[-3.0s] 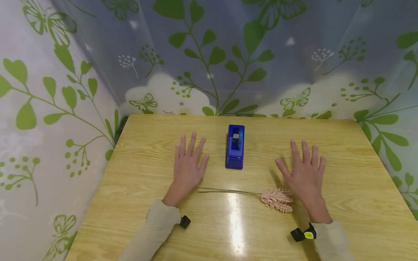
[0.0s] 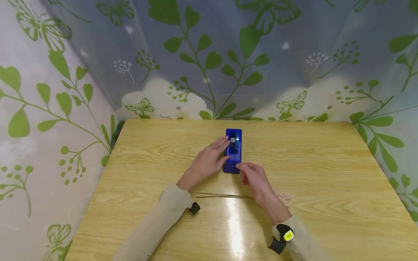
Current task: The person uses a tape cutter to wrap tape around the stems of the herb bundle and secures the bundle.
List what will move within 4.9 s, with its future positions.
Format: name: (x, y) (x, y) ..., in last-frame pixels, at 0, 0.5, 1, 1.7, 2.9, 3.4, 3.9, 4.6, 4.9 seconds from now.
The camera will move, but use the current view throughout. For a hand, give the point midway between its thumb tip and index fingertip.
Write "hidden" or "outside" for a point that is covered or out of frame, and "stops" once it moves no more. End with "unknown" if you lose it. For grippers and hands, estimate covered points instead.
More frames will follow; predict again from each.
pink dried herb bundle: (252, 198) (252, 198) (252, 198) (256, 201) (261, 216) (261, 215) stops
clear adhesive tape strip: (237, 159) (236, 172) (236, 186) stops
left hand: (228, 148) (229, 148) (229, 148) (227, 186) (232, 206) (233, 207) stops
right hand: (237, 167) (234, 189) (234, 208) (233, 208) (233, 208) (233, 207) (234, 207) (234, 207) (237, 209)

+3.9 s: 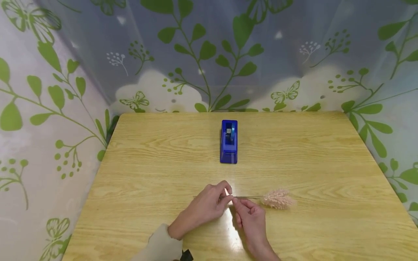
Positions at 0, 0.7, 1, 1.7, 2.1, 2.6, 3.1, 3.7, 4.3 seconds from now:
right hand: (231, 196) (231, 197) (234, 198) (243, 184) (242, 196) (242, 198) (237, 195) stops

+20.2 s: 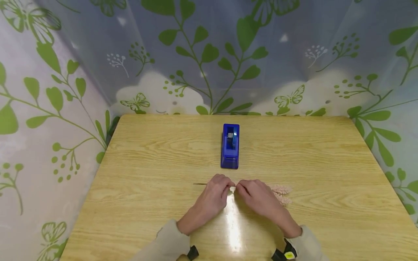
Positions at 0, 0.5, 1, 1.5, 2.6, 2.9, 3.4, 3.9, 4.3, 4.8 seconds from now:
pink dried herb bundle: (257, 191) (258, 186) (259, 185) (259, 183) (258, 186) (257, 188) (257, 186) (257, 187) (257, 184) (259, 181)
right hand: (238, 188) (235, 185) (236, 184) (236, 182) stops

